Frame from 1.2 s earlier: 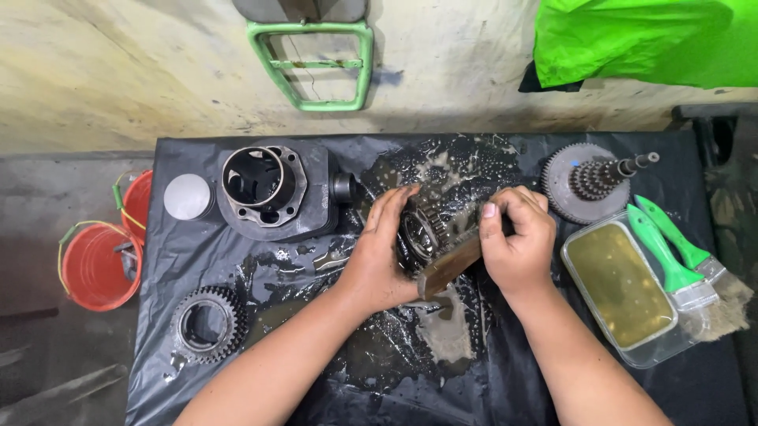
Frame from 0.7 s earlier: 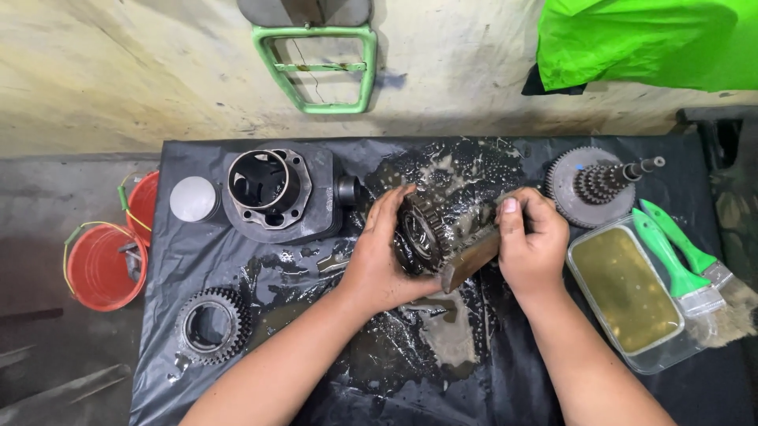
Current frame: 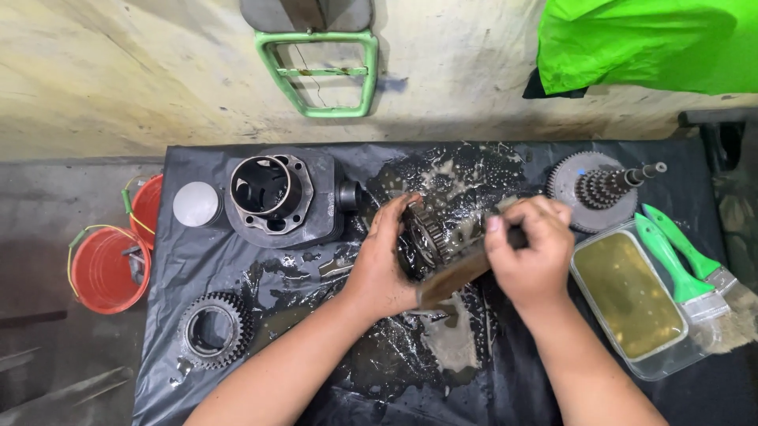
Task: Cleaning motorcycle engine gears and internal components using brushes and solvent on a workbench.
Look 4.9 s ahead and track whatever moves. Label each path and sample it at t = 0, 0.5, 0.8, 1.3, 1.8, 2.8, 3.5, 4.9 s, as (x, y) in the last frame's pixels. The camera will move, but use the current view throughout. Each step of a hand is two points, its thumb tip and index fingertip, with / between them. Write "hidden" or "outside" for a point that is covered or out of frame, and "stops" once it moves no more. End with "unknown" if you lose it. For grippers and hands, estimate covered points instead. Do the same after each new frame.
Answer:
wooden wire brush: (457, 273) (463, 263) (438, 300) (448, 291) (453, 279) (471, 262) (463, 289) (450, 303)
right hand: (493, 218)/(503, 234) (504, 211)/(513, 225) (480, 229)/(489, 244) (482, 223)/(494, 240) (496, 220)/(506, 238) (513, 209)/(524, 228) (506, 219)/(509, 235) (498, 227)/(504, 245)

